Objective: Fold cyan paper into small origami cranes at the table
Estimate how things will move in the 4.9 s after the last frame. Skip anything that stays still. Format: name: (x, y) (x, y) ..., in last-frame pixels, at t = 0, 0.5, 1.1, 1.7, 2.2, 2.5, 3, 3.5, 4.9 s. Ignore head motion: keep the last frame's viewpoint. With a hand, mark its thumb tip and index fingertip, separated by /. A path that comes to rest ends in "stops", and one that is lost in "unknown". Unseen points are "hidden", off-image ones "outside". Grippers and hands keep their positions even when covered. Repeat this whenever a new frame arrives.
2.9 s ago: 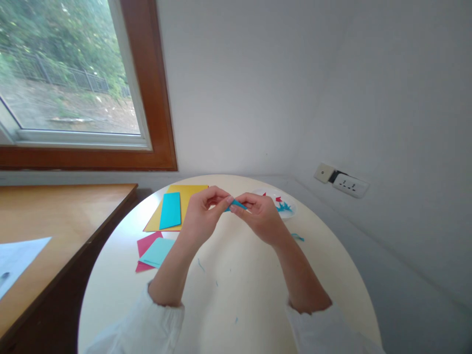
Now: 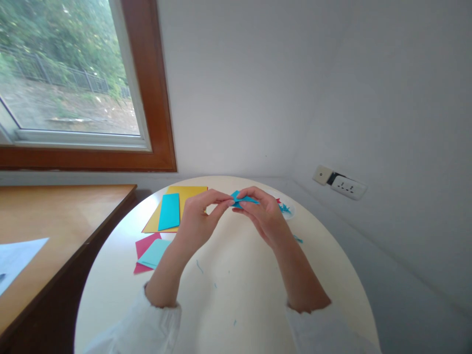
partly folded cyan origami crane: (243, 200) (247, 199) (249, 200) (248, 202) (248, 202) (248, 204) (248, 203) (250, 203) (230, 192)
left hand: (232, 201)/(234, 205) (234, 201)/(231, 202) (234, 201)/(229, 205) (235, 203)/(231, 207) (237, 202)/(227, 200) (240, 200)/(228, 199) (241, 200)/(228, 200) (242, 200)/(230, 201) (228, 195)/(222, 193)

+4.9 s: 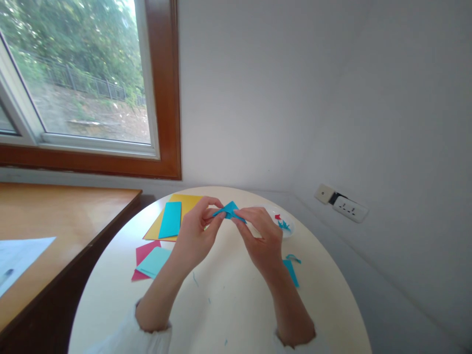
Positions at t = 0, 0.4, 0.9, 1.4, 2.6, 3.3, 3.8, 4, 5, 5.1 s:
partly folded cyan origami crane: (229, 210) (228, 210) (222, 219) (221, 217) (223, 216) (226, 209) stops
left hand: (227, 213)/(222, 211) (222, 212)/(224, 205) (233, 218)/(233, 216) (229, 215)/(230, 217) (232, 212)/(230, 215) (234, 208)/(229, 211) (230, 210)/(230, 212) (228, 212)/(227, 214) stops

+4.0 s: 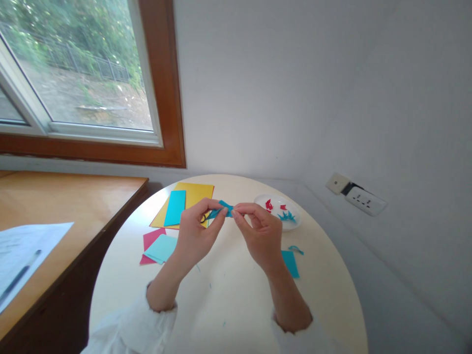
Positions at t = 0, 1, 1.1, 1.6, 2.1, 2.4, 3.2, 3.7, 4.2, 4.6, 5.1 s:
left hand: (225, 210)/(224, 212) (225, 211)/(220, 214) (225, 210)/(220, 214) (225, 209)/(220, 213) (220, 207)/(215, 211) (221, 208)/(216, 211) (223, 209)/(218, 212) (223, 209)/(218, 212) (219, 207)/(214, 210) (220, 208)/(216, 211) (222, 209)/(218, 212)
right hand: (233, 213)/(232, 215) (232, 215)/(235, 217) (233, 214)/(236, 216) (234, 214)/(236, 218) (235, 209)/(237, 208) stops

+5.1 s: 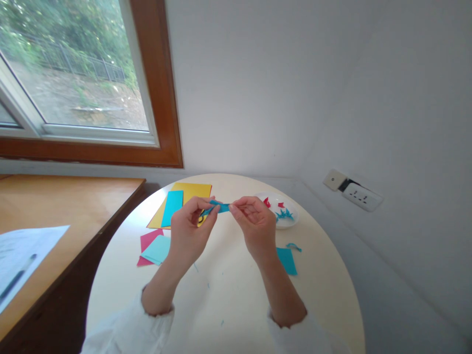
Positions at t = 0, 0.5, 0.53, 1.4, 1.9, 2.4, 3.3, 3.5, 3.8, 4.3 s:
partly folded cyan origami crane: (218, 206) (217, 207) (217, 207) (217, 208) (221, 208) (226, 204) (233, 203) (231, 203) (226, 199) (227, 199)
left hand: (217, 208)/(213, 210) (219, 206)/(213, 210) (218, 206)/(213, 210) (222, 207)/(210, 207) (226, 208)/(213, 205) (226, 207)/(218, 199) (229, 211)/(221, 209) (231, 210)/(220, 207) (227, 207)/(217, 203) (226, 206)/(216, 201)
right hand: (230, 206)/(235, 205) (231, 206)/(238, 205) (231, 206)/(238, 204) (227, 209)/(230, 209) (228, 209)/(232, 204) (234, 207)/(237, 205) (231, 208)/(230, 210) (232, 209)/(227, 208) (233, 210)/(220, 204) (229, 213)/(220, 212)

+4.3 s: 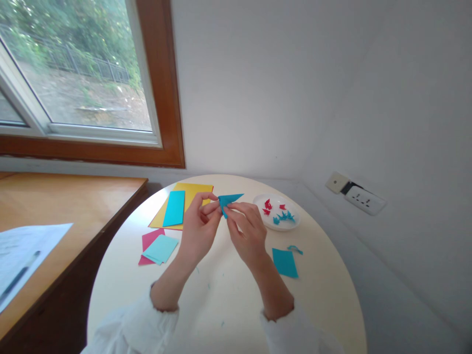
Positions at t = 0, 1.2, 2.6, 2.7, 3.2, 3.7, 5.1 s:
partly folded cyan origami crane: (228, 201) (232, 201) (237, 212) (237, 212) (239, 214) (241, 216) (246, 217)
left hand: (227, 208)/(217, 202) (223, 208)/(217, 201) (228, 210)/(226, 209) (230, 214)/(227, 209) (227, 212)/(226, 214) (227, 213)/(226, 215) (220, 215)/(215, 213)
right hand: (230, 214)/(221, 213) (238, 204)/(238, 201) (229, 213)/(232, 211) (229, 213)/(233, 211) (227, 216)/(235, 216) (229, 212)/(233, 215) (237, 215)/(240, 219)

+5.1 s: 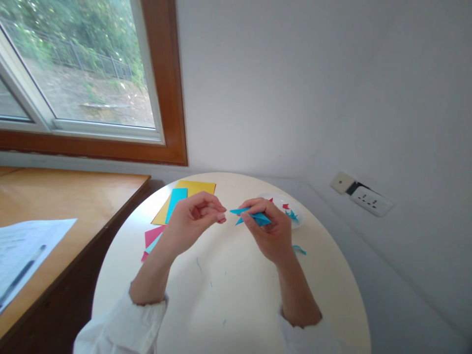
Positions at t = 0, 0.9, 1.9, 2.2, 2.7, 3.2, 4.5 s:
partly folded cyan origami crane: (253, 216) (251, 218) (251, 219) (251, 220) (252, 218) (248, 222) (237, 209)
left hand: (226, 213)/(221, 211) (228, 214)/(227, 219) (233, 217)/(231, 222) (232, 217)/(231, 223) (231, 212)/(230, 220) (234, 215)/(232, 228) (231, 212)/(227, 223)

